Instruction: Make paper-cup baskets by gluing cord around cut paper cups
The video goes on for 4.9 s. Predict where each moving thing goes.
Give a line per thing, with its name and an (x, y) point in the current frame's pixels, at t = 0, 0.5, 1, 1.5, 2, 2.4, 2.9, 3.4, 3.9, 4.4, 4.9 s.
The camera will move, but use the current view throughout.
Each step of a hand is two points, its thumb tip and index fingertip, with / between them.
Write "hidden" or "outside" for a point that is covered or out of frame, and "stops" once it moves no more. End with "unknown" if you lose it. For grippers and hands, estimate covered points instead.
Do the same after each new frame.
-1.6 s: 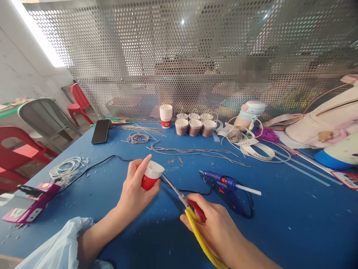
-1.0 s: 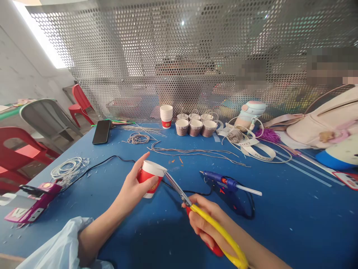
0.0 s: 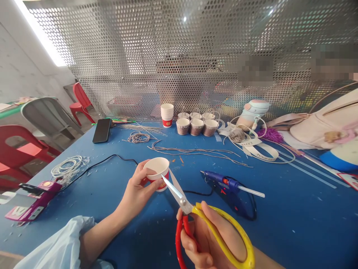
red and white paper cup: (158, 173) (157, 171) (158, 170) (159, 171) (158, 170) (147, 166) (153, 171) (153, 172) (155, 175) (156, 178) (157, 181)
scissors with yellow and red handles: (189, 208) (185, 209) (184, 210) (185, 207) (186, 205) (185, 208) (189, 205) (189, 201) (189, 202) (188, 202) (189, 206)
left hand: (161, 179)/(158, 180) (161, 177)/(162, 181) (162, 177)/(162, 182) (165, 178)/(167, 180) (163, 177)/(159, 169) (154, 165)/(143, 154) (158, 170)/(152, 157) (160, 173)/(153, 159) (161, 176)/(157, 164) (161, 175)/(157, 160) (161, 179)/(162, 164)
right hand: (201, 196)/(179, 218) (198, 197)/(176, 218) (197, 196)/(173, 217) (199, 195)/(176, 216) (199, 194)/(176, 215) (195, 196)/(178, 216) (186, 214)/(184, 200) (186, 209)/(186, 196) (185, 210)/(184, 200) (185, 211)/(184, 203) (185, 214)/(184, 211)

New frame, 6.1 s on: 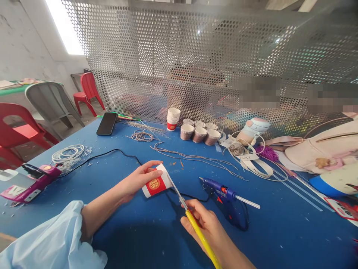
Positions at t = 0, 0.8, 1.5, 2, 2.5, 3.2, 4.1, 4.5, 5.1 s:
red and white paper cup: (156, 182) (158, 185) (159, 186) (160, 187) (160, 184) (161, 185) stops
left hand: (164, 169)/(164, 165) (167, 174)/(165, 170) (168, 178)/(166, 172) (168, 181)/(167, 174) (167, 172)/(166, 172) (168, 178)/(165, 177) (169, 184)/(166, 182) (168, 181)/(167, 176) (168, 183)/(167, 178)

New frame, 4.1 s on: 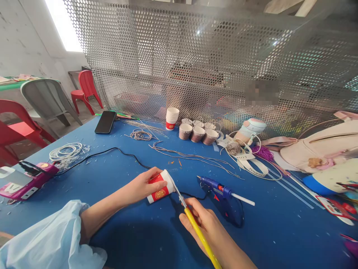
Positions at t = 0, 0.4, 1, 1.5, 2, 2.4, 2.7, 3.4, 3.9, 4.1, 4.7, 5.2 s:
left hand: (167, 182)/(165, 180) (167, 179)/(165, 174) (166, 181)/(165, 176) (166, 183)/(165, 174) (163, 171)/(163, 171) (165, 176)/(164, 175) (165, 177)/(163, 175) (166, 180)/(164, 175) (166, 181)/(165, 173) (166, 182)/(164, 173) (165, 186)/(164, 172) (166, 185)/(164, 173)

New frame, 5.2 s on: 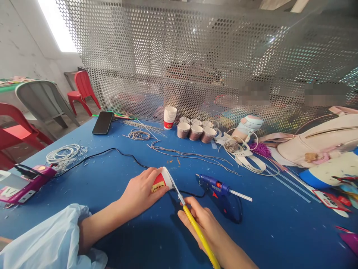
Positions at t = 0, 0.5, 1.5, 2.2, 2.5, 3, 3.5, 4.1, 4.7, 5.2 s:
left hand: (165, 184)/(163, 172) (163, 178)/(163, 172) (162, 179)/(163, 171) (162, 176)/(162, 170) (163, 180)/(164, 172) stops

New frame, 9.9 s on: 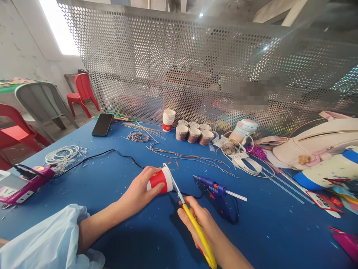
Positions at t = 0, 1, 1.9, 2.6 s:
red and white paper cup: (160, 181) (161, 183) (163, 186) (154, 167)
left hand: (160, 183)/(162, 174) (162, 186)/(164, 177) (162, 189)/(165, 178) (158, 172)/(155, 160)
right hand: (177, 206)/(180, 212) (178, 205)/(180, 213) (178, 205)/(180, 210) (178, 202)/(180, 192)

